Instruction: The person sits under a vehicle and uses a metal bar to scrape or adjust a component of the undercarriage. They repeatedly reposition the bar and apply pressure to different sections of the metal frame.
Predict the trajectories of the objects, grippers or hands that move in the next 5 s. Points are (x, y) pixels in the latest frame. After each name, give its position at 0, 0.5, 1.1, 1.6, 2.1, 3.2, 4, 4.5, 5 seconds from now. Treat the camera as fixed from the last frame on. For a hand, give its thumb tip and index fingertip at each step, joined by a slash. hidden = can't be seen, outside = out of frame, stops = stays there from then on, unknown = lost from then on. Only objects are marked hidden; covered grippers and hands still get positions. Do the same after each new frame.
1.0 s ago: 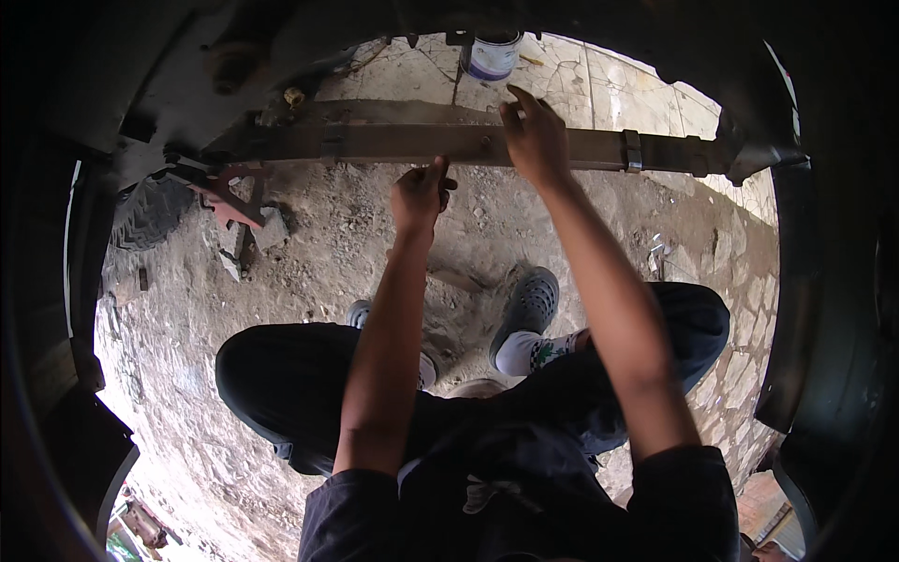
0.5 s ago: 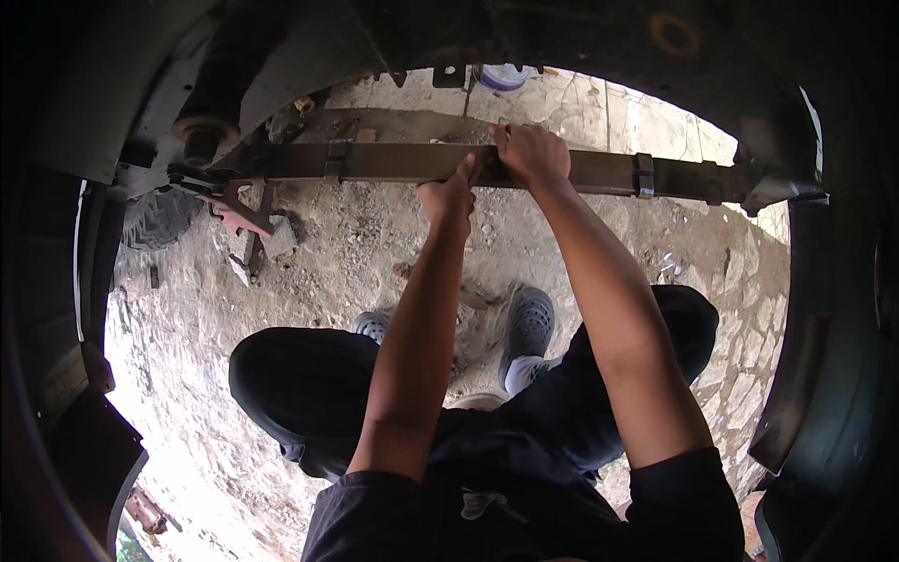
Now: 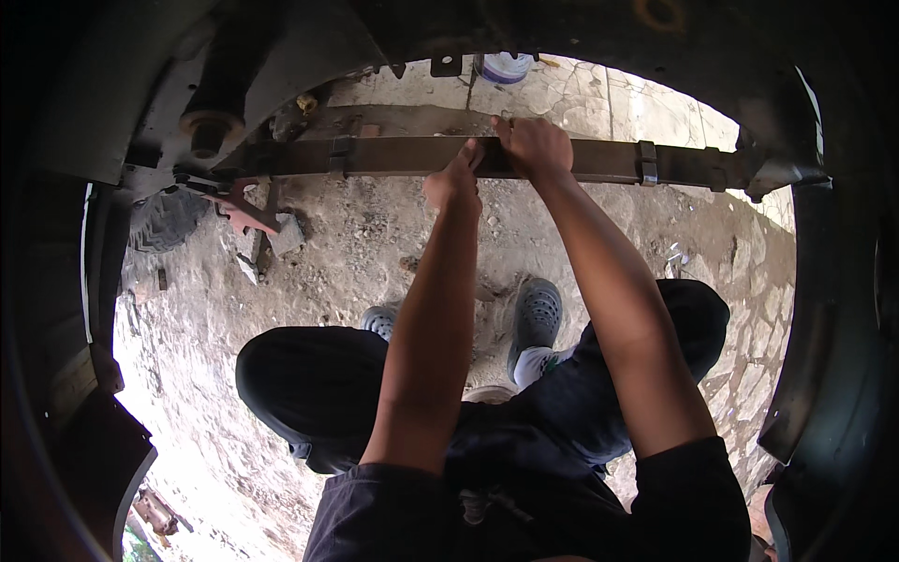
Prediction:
left hand: (470, 141)/(465, 151) (468, 144)/(462, 151) (469, 146)/(462, 156) (479, 149)/(472, 158) (472, 152)/(443, 166) (469, 150)/(454, 154) (470, 149)/(457, 155) (474, 158)/(447, 167) (475, 160)/(446, 170)

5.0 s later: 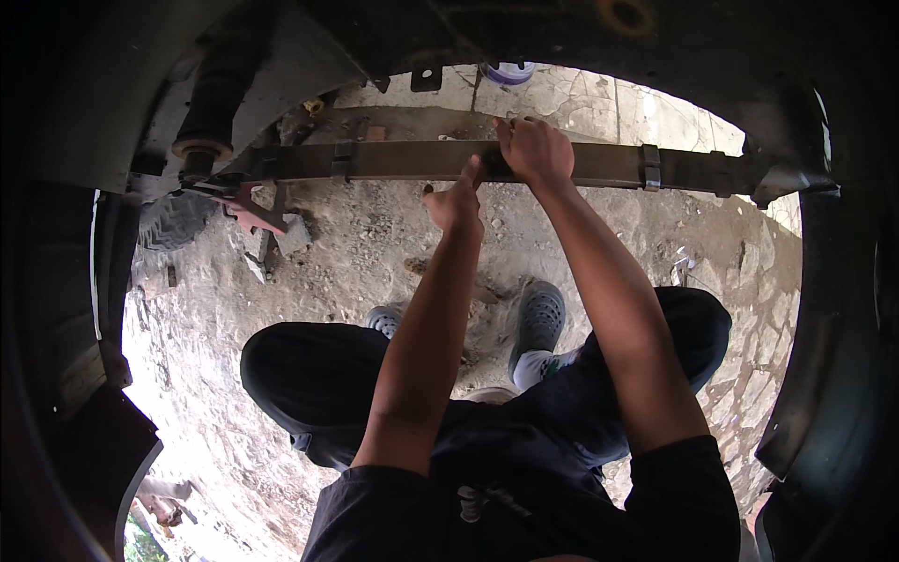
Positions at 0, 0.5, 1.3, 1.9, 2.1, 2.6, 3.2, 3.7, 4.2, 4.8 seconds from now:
left hand: (472, 162)/(444, 171) (462, 154)/(430, 165) (467, 154)/(448, 171) (473, 167)/(459, 190) (466, 149)/(447, 165) (467, 145)/(446, 151) (467, 146)/(456, 153) (465, 147)/(447, 155) (459, 164)/(447, 176) (442, 250)/(451, 246)

